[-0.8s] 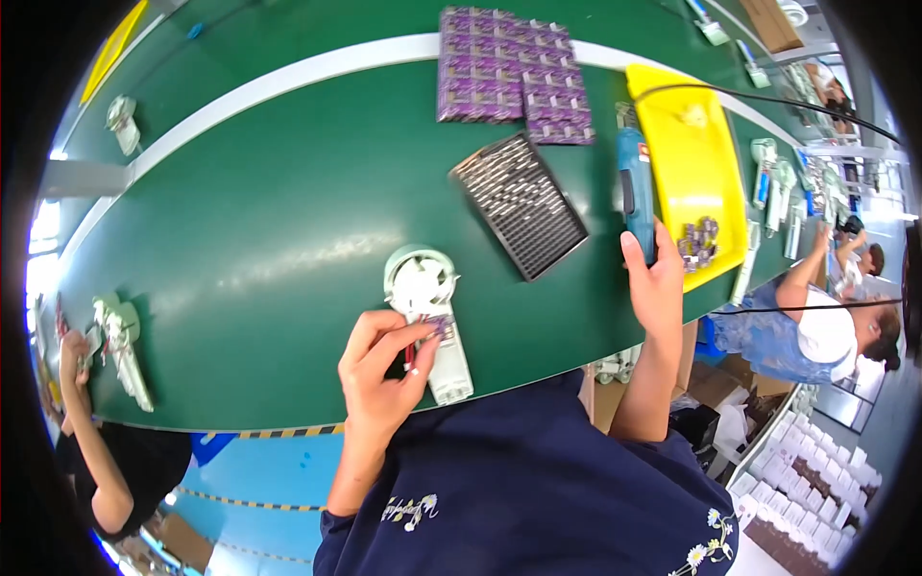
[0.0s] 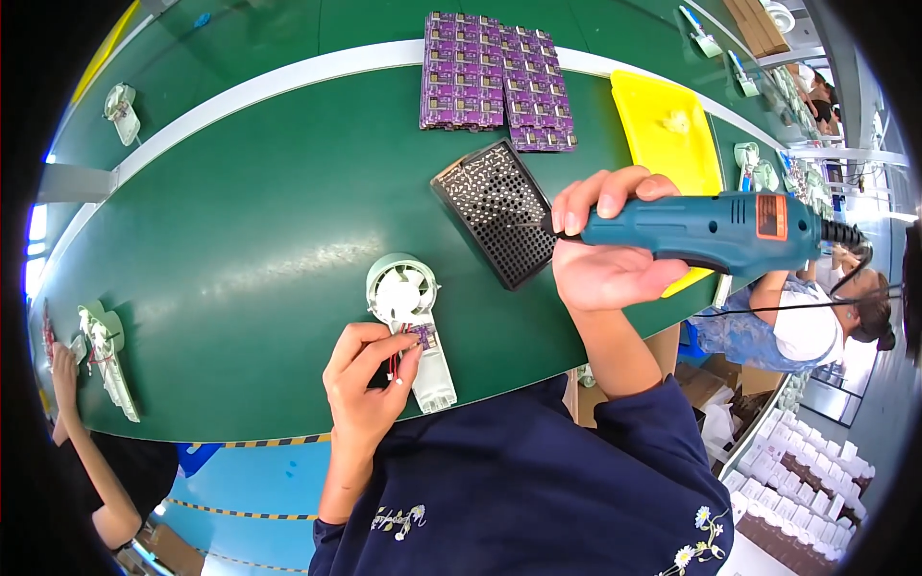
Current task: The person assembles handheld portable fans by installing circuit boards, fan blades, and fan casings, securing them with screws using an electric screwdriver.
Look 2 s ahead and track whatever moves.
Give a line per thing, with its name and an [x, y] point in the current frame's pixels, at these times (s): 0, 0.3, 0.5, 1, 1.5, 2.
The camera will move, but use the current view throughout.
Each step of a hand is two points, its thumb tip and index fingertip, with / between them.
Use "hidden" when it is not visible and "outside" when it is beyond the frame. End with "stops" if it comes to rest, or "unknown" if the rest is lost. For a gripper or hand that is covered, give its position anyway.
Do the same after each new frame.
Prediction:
teal electric screwdriver: [691, 232] [680, 215] [677, 215] [700, 367] [610, 410] [594, 425]
right hand: [692, 293]/[640, 181] [668, 271]/[615, 173] [657, 269]/[607, 173] [679, 451]/[659, 314] [583, 479]/[525, 366] [562, 488]/[510, 386]

